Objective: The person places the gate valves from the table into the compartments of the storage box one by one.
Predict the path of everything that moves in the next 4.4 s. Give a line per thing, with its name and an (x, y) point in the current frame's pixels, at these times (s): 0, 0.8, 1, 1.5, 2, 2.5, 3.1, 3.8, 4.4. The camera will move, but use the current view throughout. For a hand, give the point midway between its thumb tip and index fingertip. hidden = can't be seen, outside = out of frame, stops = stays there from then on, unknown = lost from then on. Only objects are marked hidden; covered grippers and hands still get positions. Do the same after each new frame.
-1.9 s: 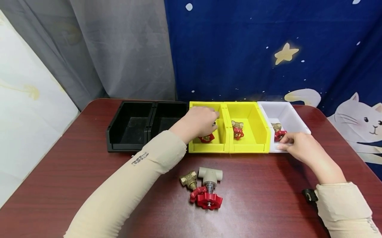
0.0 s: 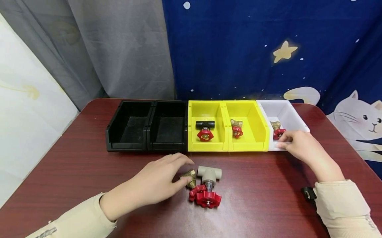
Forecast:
brass gate valve with red handwheel: (192, 185) (193, 185) (193, 185) (193, 184) (190, 184) (190, 184) (182, 183) (171, 170) (169, 149)
left hand: (189, 173) (195, 183) (195, 184) (195, 184) (191, 184) (191, 182) (184, 180) (176, 164) (172, 144)

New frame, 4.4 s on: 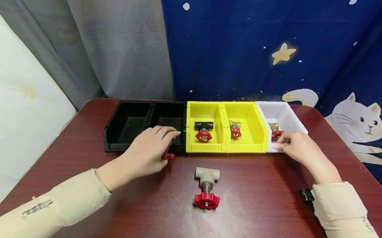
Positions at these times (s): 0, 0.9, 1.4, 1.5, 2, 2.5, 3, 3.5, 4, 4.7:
brass gate valve with red handwheel: (167, 149) (172, 127) (171, 130) stops
left hand: (170, 145) (173, 125) (172, 129) (172, 129) (171, 129) (173, 129) (172, 127) (172, 132) (179, 148) (198, 169)

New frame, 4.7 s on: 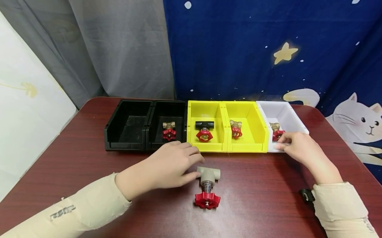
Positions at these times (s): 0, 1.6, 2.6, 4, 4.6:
beige plastic gate valve with red handwheel: (208, 186) (208, 187) (210, 187) (194, 180) (163, 170)
left hand: (199, 169) (219, 191) (217, 192) (204, 182) (173, 168)

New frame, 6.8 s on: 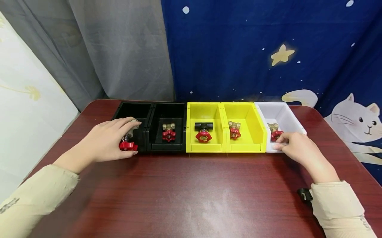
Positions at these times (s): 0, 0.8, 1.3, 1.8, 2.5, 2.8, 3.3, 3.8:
beige plastic gate valve with red handwheel: (127, 138) (132, 130) (133, 125) (137, 124) (140, 127) (141, 126) (140, 125) hidden
left hand: (134, 137) (138, 130) (138, 126) (141, 124) (141, 127) stops

